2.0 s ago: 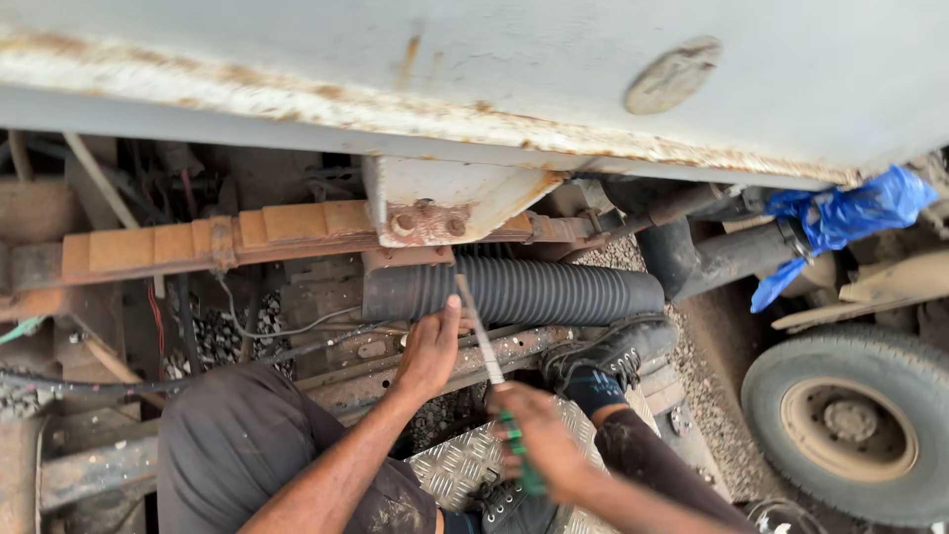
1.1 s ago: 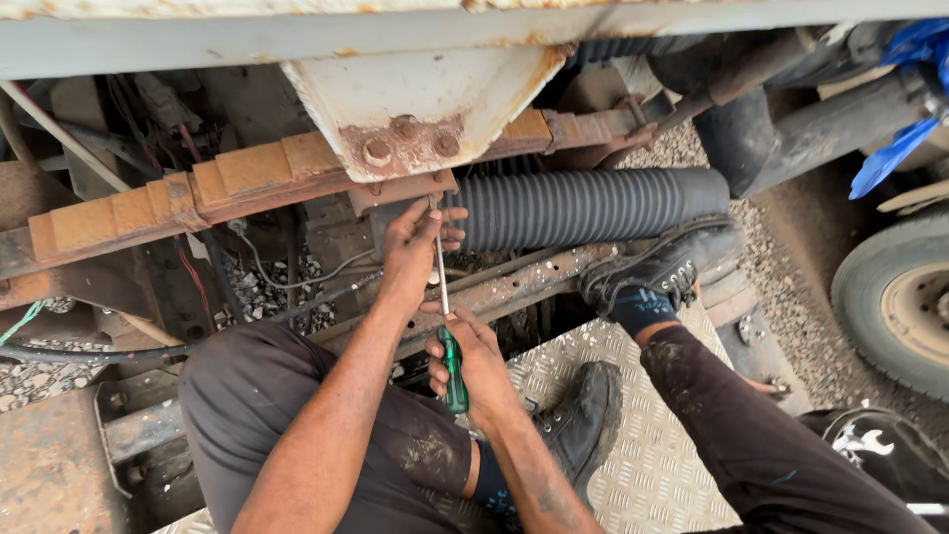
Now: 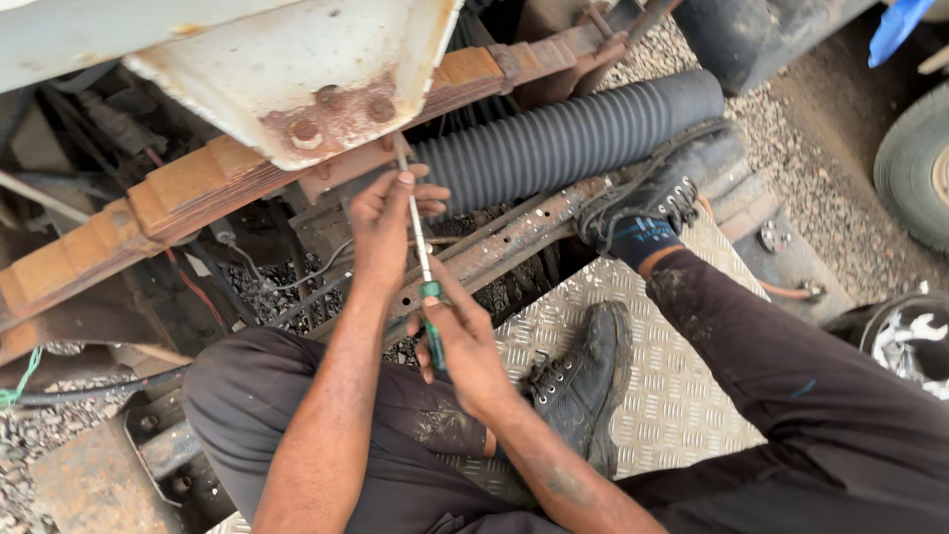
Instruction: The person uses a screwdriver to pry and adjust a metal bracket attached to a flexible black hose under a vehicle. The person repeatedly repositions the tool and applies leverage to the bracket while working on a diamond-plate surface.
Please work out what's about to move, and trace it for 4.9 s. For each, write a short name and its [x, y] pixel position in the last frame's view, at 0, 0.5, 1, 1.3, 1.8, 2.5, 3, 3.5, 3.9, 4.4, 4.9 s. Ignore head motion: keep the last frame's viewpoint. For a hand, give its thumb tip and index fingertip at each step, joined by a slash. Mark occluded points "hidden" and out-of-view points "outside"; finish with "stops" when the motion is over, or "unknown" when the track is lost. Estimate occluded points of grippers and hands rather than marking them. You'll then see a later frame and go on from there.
green-handled flathead screwdriver: [423, 258] [444, 229] [406, 197] [412, 206] [424, 199] [410, 206] [402, 206] [454, 193] [453, 188] stops
left hand: [408, 174]/[429, 169] [444, 200]/[455, 179] [307, 246]/[325, 214] [366, 242]/[374, 211] [394, 242]/[403, 221] [370, 250]/[378, 231] [312, 265]/[348, 231] [355, 258]/[383, 267] [367, 257]/[392, 267] [378, 259]/[389, 258] [368, 259]/[392, 261]
right hand: [430, 300]/[429, 258] [454, 254]/[432, 270] [403, 208]/[366, 223] [408, 218]/[375, 243] [424, 210]/[382, 235] [403, 222]/[368, 241] [405, 221]/[362, 210] [447, 211]/[467, 172] [451, 202]/[467, 167] [442, 203]/[458, 168] [447, 202]/[467, 166]

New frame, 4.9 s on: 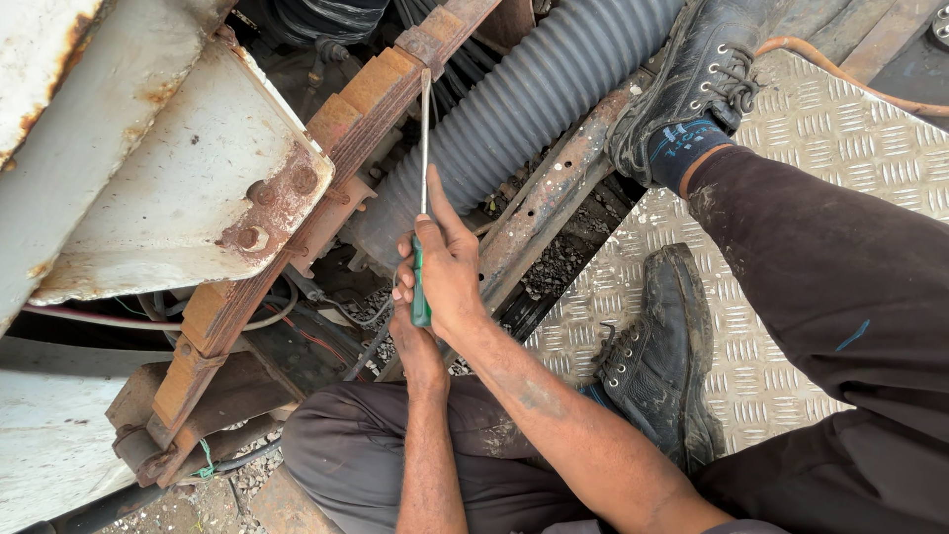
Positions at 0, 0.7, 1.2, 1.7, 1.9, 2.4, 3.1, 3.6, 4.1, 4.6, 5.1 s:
green-handled flathead screwdriver: [424, 202] [424, 199] [371, 280] [366, 290] [422, 218] [423, 192] [419, 214] [452, 182] [439, 176] [426, 205] [420, 212]
left hand: [392, 296]/[423, 282] [393, 294]/[426, 282] [395, 286]/[425, 260] [394, 298]/[432, 265] [391, 294]/[428, 267] [400, 282]/[443, 274] [390, 237]/[441, 246] [400, 211]/[437, 198] [406, 200]/[442, 185] [369, 193]/[430, 175] [325, 213]/[374, 180]
right hand: [423, 222]/[433, 173] [420, 218]/[430, 165] [374, 299]/[384, 242] [361, 306]/[375, 244] [410, 252]/[433, 192] [431, 218]/[425, 165] [415, 235]/[396, 201] [447, 204]/[429, 141] [460, 201]/[423, 122] [420, 254]/[393, 155] [416, 249]/[376, 163]

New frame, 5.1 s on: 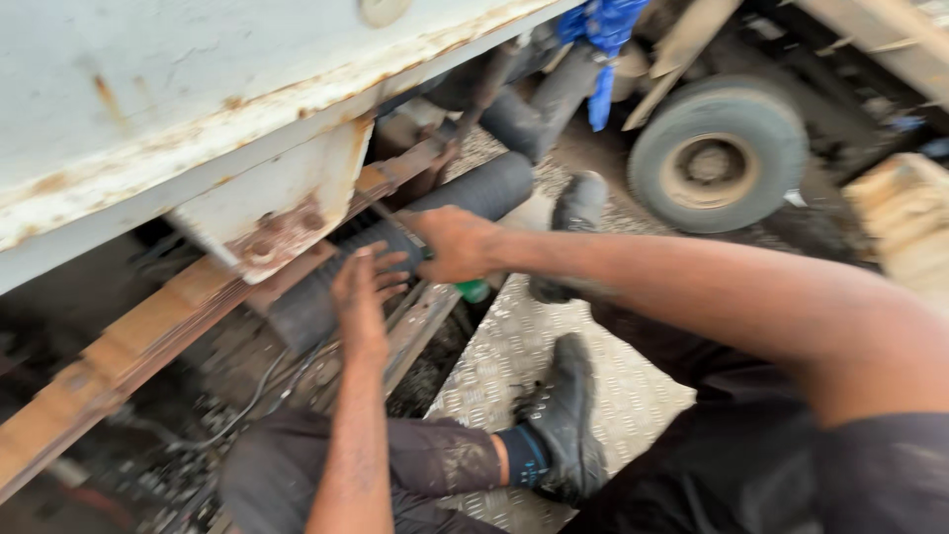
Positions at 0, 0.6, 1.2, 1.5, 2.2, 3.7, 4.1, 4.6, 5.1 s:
green-handled flathead screwdriver: [426, 249] [441, 234] [435, 234] [431, 241] [439, 231] [443, 227] [448, 238] [435, 230] [429, 231]
left hand: [362, 237]/[384, 231] [423, 230]/[431, 207] [430, 219]/[424, 205] [438, 217]/[428, 213] [440, 221]/[434, 217] [445, 225]/[440, 222] [443, 221]/[439, 222] [435, 218]/[430, 219] [430, 227]/[424, 222]
right hand: [422, 271]/[394, 218] [464, 255]/[438, 235] [463, 263]/[451, 231] [448, 257]/[438, 230] [460, 244]/[444, 218] [470, 251]/[456, 226] [474, 256]/[458, 230] [461, 251]/[447, 226] [456, 257]/[442, 231]

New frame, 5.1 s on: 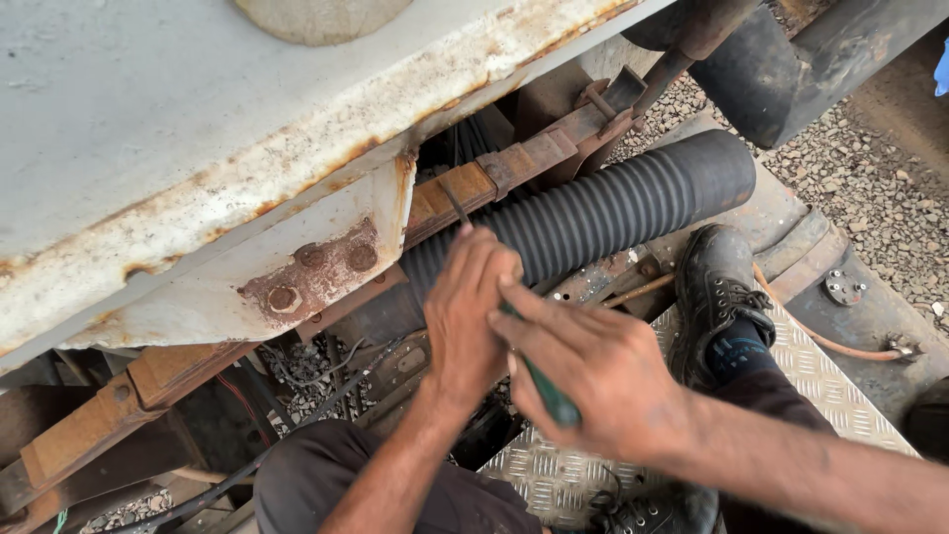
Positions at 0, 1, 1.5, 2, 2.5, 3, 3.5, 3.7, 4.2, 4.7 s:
green-handled flathead screwdriver: [504, 304] [496, 293] [527, 326] [533, 317] [514, 289] [522, 315] [514, 339] [516, 317] [522, 334] [512, 291]
left hand: [518, 284]/[508, 278] [505, 277]/[499, 264] [522, 283]/[521, 279] [535, 282]/[529, 275] [527, 265]/[516, 263] [525, 288]/[518, 274] [525, 294]/[520, 279] [531, 285]/[522, 278] [535, 284]/[532, 274] [528, 285]/[526, 261]
right hand: [525, 368]/[513, 323] [524, 365]/[502, 325] [568, 383]/[538, 351] [571, 376]/[547, 345] [553, 359]/[533, 331] [559, 377]/[544, 352] [532, 396]/[528, 370] [537, 380]/[533, 358] [544, 395]/[541, 369] [534, 366]/[531, 339]

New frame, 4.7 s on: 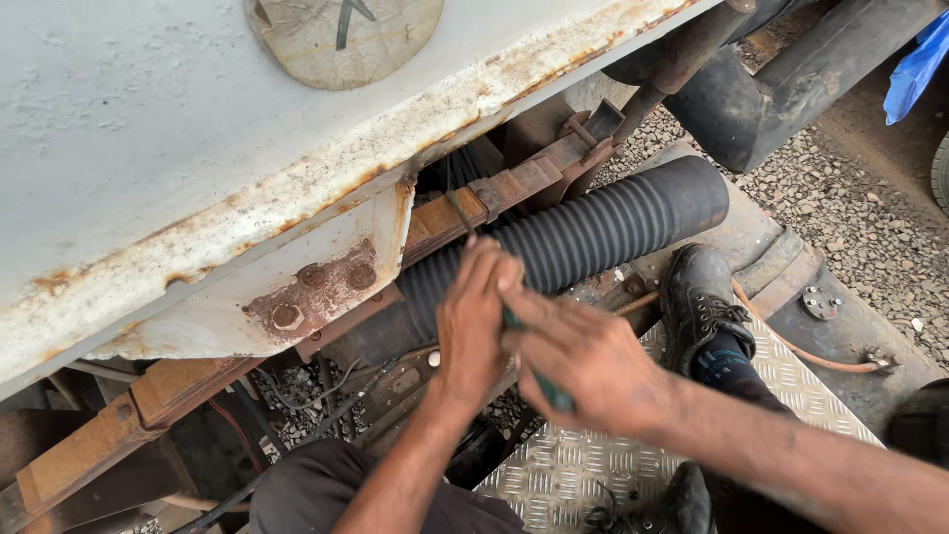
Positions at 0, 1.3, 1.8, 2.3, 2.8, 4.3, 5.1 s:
green-handled flathead screwdriver: [506, 304] [546, 330] [544, 317] [560, 339] [552, 330] [548, 320] [530, 291]
left hand: [521, 299]/[517, 276] [538, 290]/[538, 288] [542, 296]/[541, 282] [552, 309]/[555, 296] [550, 302]/[547, 285] [545, 294]/[543, 283] [523, 268]/[525, 259]
right hand: [528, 375]/[524, 348] [570, 376]/[560, 361] [570, 369]/[557, 354] [587, 391]/[574, 373] [579, 385]/[564, 365] [572, 374]/[562, 358] [552, 340]/[541, 328]

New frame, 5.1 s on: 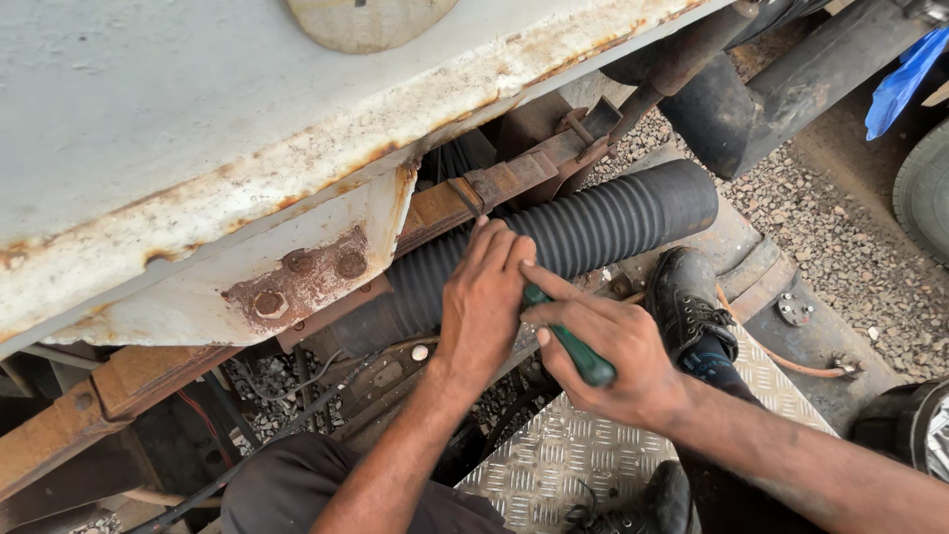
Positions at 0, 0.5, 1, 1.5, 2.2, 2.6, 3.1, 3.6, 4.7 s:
green-handled flathead screwdriver: [526, 286] [538, 288] [532, 311] [529, 295] [548, 284] [545, 285] [551, 283] [549, 291] [552, 297]
left hand: [519, 262]/[521, 254] [531, 271]/[534, 257] [534, 280]/[533, 271] [533, 275]/[534, 248] [522, 275]/[532, 243] [528, 271]/[534, 244] [533, 268]/[541, 245] [534, 275]/[539, 255] [542, 280]/[545, 268]
right hand: [548, 337]/[538, 325] [562, 347]/[551, 328] [551, 365]/[542, 342] [552, 356]/[535, 327] [580, 357]/[553, 300] [579, 360]/[558, 310] [583, 367]/[568, 325] [566, 380]/[574, 344] [560, 373]/[579, 355]

